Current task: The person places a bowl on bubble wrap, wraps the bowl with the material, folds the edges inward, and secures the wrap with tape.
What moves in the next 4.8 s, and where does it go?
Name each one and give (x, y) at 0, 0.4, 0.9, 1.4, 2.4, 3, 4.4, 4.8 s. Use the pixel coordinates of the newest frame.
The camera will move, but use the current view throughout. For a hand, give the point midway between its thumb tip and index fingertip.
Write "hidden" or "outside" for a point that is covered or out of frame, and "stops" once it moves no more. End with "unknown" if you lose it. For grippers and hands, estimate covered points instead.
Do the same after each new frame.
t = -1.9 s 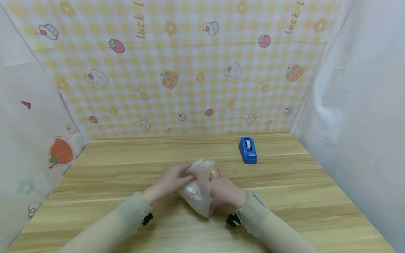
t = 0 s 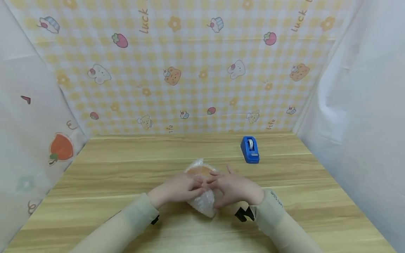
right hand: (206, 200) (204, 199) (201, 195) (202, 195) (223, 166) (256, 151) stops

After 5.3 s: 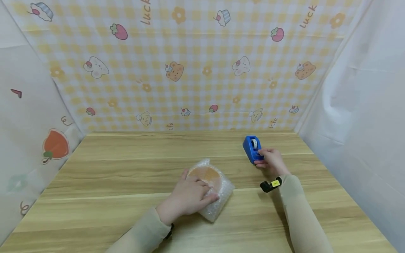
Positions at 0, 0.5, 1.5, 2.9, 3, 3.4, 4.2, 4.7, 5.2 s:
right hand: (258, 152) (258, 152) (259, 151) (262, 155) (261, 156) (260, 157) (261, 158) (262, 163) (262, 164)

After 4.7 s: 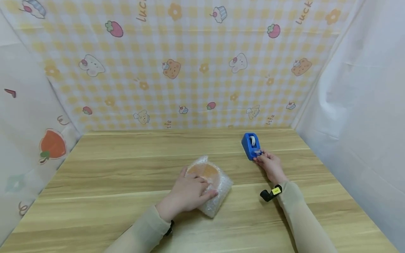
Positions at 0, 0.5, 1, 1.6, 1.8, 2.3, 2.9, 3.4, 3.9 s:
piece of clear tape: hidden hidden hidden hidden (215, 157) (207, 167) stops
left hand: (212, 191) (212, 191) (212, 191) (213, 192) (214, 192) (208, 183) (203, 170) (200, 168) (199, 167)
right hand: (259, 160) (259, 160) (267, 152) (236, 156) (223, 158) (209, 164) (206, 169) (207, 168) (210, 165)

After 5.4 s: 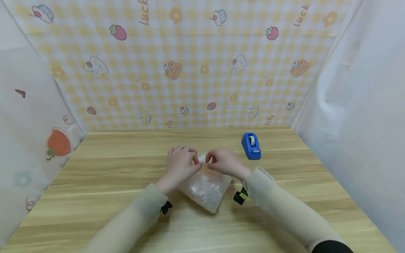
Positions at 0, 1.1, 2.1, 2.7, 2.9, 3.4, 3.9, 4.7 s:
left hand: (197, 167) (195, 177) (200, 177) (195, 185) (196, 182) (196, 185) (201, 180) (201, 182)
right hand: (205, 165) (203, 167) (201, 168) (200, 172) (198, 172) (198, 172) (200, 169) (201, 169)

